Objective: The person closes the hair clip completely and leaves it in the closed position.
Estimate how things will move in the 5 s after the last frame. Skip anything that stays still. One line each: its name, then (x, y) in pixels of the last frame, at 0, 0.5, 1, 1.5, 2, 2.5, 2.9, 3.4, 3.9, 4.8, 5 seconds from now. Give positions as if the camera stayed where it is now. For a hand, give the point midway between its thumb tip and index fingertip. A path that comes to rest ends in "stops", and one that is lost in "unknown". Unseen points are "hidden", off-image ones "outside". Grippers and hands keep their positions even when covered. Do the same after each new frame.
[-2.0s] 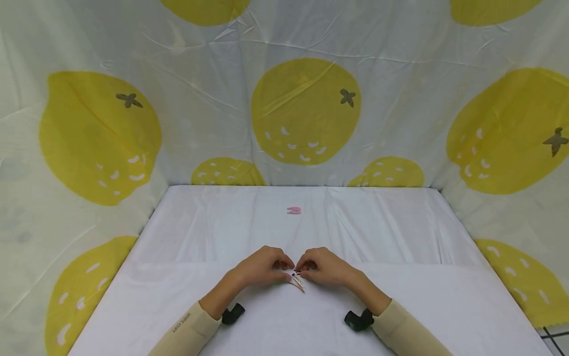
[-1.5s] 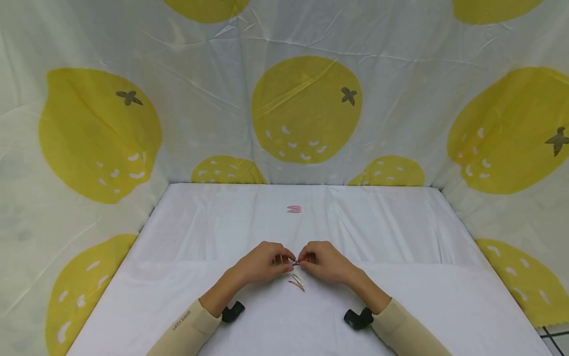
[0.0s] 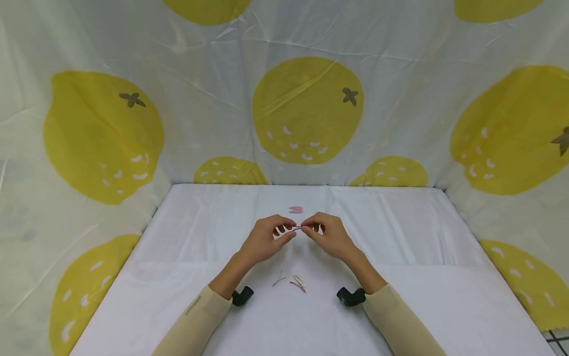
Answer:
dark red hair clip: (298, 228) (298, 223) (300, 218) stops
left hand: (290, 231) (289, 224) (292, 220) (292, 219) (292, 220) (292, 220) (292, 223) (290, 223) (291, 224) (290, 220) (289, 219)
right hand: (295, 229) (296, 224) (298, 219) (300, 218) (300, 218) (301, 220) (300, 220) (299, 221) (299, 223) (299, 219) (298, 218)

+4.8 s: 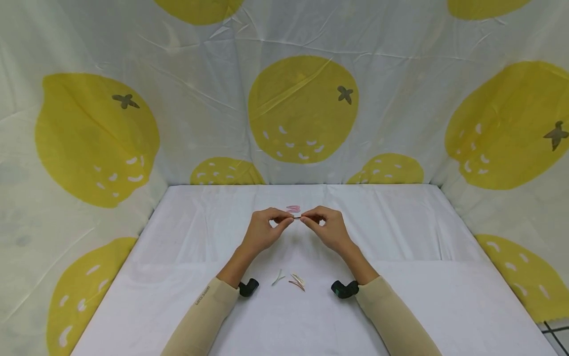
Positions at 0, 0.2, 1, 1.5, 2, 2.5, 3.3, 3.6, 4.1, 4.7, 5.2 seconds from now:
left hand: (287, 220) (286, 218) (285, 214) (284, 213) (282, 215) (282, 215) (280, 217) (280, 220) (273, 223) (266, 226) (267, 236)
right hand: (296, 219) (295, 218) (295, 214) (294, 214) (293, 215) (294, 216) (295, 216) (296, 220) (297, 224) (301, 228) (306, 238)

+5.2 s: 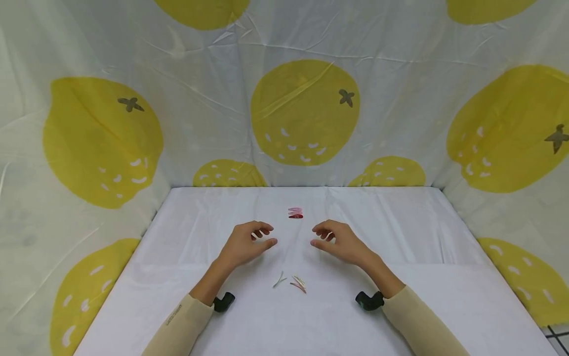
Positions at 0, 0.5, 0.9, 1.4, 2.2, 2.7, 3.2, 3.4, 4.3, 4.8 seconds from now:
orange hair clip: (299, 287) (299, 287) (299, 287) (299, 287) (298, 286) (300, 278) (298, 263) (298, 258) (297, 235) (299, 223)
left hand: (268, 237) (274, 249) (280, 261) (285, 276) (290, 285) (293, 280) (291, 266) (290, 261) (289, 236) (292, 223)
right hand: (308, 239) (306, 252) (297, 264) (295, 281) (297, 289) (296, 283) (292, 269) (292, 262) (292, 238) (295, 225)

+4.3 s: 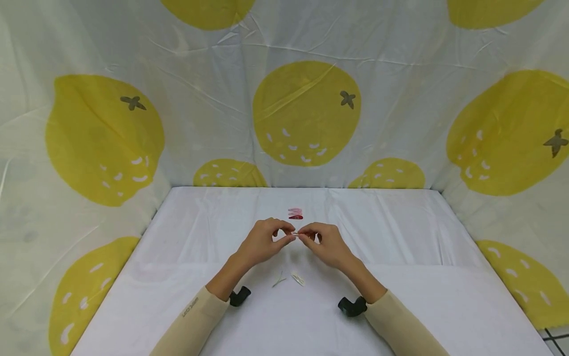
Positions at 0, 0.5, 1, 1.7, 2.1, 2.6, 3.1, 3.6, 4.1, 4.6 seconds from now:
orange hair clip: (297, 235) (299, 223) (298, 216) stops
left hand: (289, 235) (292, 222) (291, 215) (291, 216) (291, 215) (291, 217) (289, 218) stops
right hand: (292, 238) (295, 225) (295, 216) stops

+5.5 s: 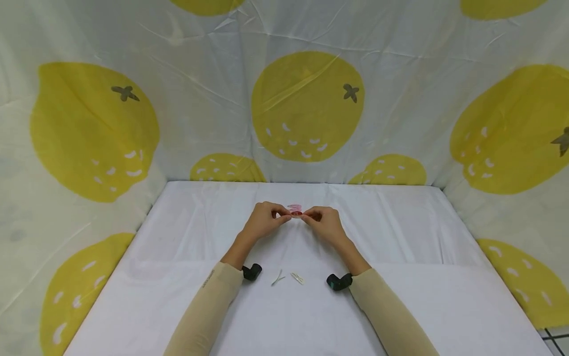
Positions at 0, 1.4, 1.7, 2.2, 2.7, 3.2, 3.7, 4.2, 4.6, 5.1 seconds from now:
left hand: (285, 218) (283, 218) (283, 218) (283, 218) (280, 218) (278, 223) (275, 228) (270, 233) (273, 246) (281, 261)
right hand: (297, 217) (296, 218) (296, 219) (297, 219) (297, 223) (302, 223) (307, 227) (308, 236) (304, 249) (298, 267)

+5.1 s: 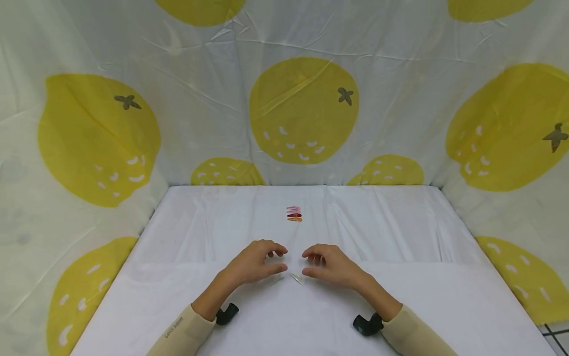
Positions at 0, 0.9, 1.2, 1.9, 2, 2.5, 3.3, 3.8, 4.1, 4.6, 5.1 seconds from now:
pale yellow hair clip: (296, 278) (296, 278) (297, 276) (298, 268) (298, 266) (300, 257) (298, 245) (298, 226) (298, 221) stops
left hand: (280, 262) (287, 276) (288, 277) (291, 271) (291, 268) (291, 258) (290, 246) (290, 230) (290, 225) (286, 220) (286, 221)
right hand: (297, 267) (295, 281) (295, 279) (294, 273) (293, 271) (294, 260) (296, 245) (297, 228) (295, 223) stops

